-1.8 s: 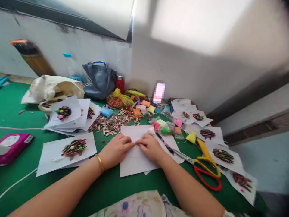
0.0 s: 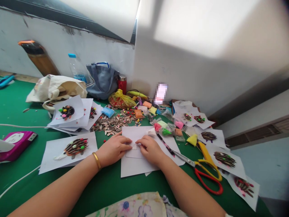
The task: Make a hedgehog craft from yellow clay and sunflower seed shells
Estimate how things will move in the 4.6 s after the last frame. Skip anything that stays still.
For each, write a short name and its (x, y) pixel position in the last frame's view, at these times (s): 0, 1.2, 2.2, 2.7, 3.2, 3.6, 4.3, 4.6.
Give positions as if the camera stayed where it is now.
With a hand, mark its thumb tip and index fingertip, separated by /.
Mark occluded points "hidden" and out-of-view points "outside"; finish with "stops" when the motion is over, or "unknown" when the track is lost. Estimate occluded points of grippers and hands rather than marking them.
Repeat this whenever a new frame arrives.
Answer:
small bag of black clay: hidden hidden (148, 131) (149, 131) (140, 138) (142, 140) (143, 143) (143, 144)
left hand: (126, 149)/(133, 150) (129, 145)/(135, 144) (134, 159)/(138, 138) (141, 136)/(141, 132) (136, 137)/(134, 137) (138, 139)/(140, 138) (138, 140)/(137, 143) (140, 142)/(139, 145)
right hand: (142, 145)/(135, 143) (154, 134)/(150, 128) (151, 129)/(149, 132) (152, 134)/(150, 134) (144, 142)/(141, 138) (145, 140)/(141, 139) (139, 144)/(139, 141) (142, 145)/(140, 145)

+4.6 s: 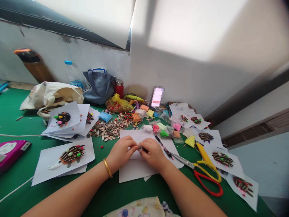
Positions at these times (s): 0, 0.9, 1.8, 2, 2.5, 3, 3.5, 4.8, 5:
small bag of black clay: (142, 148) (144, 147) (144, 147) (144, 147) (144, 147) (153, 133) hidden hidden hidden
left hand: (138, 146)/(137, 150) (136, 143)/(134, 148) (137, 145)/(140, 144) (138, 146)/(139, 144) (137, 143)/(134, 145) (136, 142)/(134, 144) (134, 140)/(136, 142) (116, 128)/(121, 130) (124, 131)/(123, 134)
right hand: (140, 149)/(138, 149) (142, 147)/(141, 149) (141, 147)/(139, 148) (140, 148)/(139, 149) (141, 146)/(141, 149) (157, 140)/(152, 130) (150, 143)/(144, 137) (148, 144)/(142, 142) (147, 144)/(142, 142)

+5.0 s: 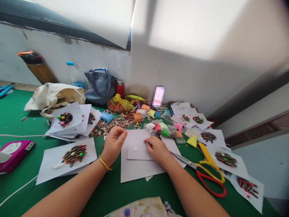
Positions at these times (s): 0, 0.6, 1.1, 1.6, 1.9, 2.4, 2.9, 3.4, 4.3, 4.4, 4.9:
left hand: (125, 131)/(125, 134) (138, 144)/(134, 146) (138, 145)/(135, 145) (135, 143)/(138, 143) (137, 146)/(136, 147) (137, 145)/(139, 147) (130, 146)/(137, 147) (130, 146)/(137, 148) (130, 144)/(135, 144) stops
right hand: (149, 144)/(144, 142) (149, 144)/(144, 142) (148, 144)/(143, 142) (149, 144)/(144, 142) (148, 144)/(144, 142) (148, 144)/(144, 142) (148, 144)/(144, 142) (148, 144)/(144, 142) (154, 139)/(150, 135) (156, 137)/(155, 130) (158, 136)/(155, 133)

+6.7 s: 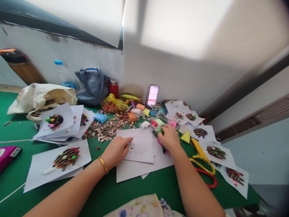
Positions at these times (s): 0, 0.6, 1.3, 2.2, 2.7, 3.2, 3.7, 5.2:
bag of yellow clay: (186, 137) (185, 138) (149, 130) (135, 141) (135, 143) stops
right hand: (160, 131)/(160, 130) (185, 130)/(192, 128) (151, 135)/(152, 118) (138, 145)/(134, 139) (138, 146)/(133, 141) (138, 145)/(134, 140) (138, 146)/(134, 142) (139, 145)/(135, 143)

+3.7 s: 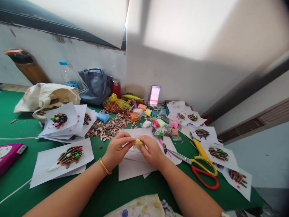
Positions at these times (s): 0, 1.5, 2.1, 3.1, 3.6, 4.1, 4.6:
small white paper with hedgehog outline: (139, 151) (139, 151) (139, 151) (139, 151) (139, 151) (139, 147) (138, 144)
bag of yellow clay: (138, 143) (139, 143) (138, 143) (150, 130) stops
left hand: (134, 143)/(136, 140) (132, 142)/(136, 140) (134, 143)/(132, 143) (134, 141)/(131, 143) (132, 140)/(131, 144) (132, 140)/(132, 142) (127, 135)/(128, 138)
right hand: (140, 145)/(136, 142) (141, 144)/(137, 142) (141, 145)/(137, 143) (152, 133)/(151, 129) (151, 135)/(150, 129) (141, 148)/(140, 138) (142, 152)/(140, 136)

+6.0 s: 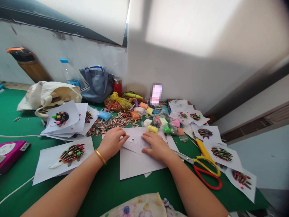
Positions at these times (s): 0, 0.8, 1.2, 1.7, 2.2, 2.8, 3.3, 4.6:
left hand: (129, 136)/(126, 139) (128, 136)/(124, 140) (126, 136)/(125, 138) (127, 139)/(128, 139) (126, 139)/(129, 138) (125, 139)/(130, 140) (125, 141)/(130, 142) (131, 150)/(135, 137)

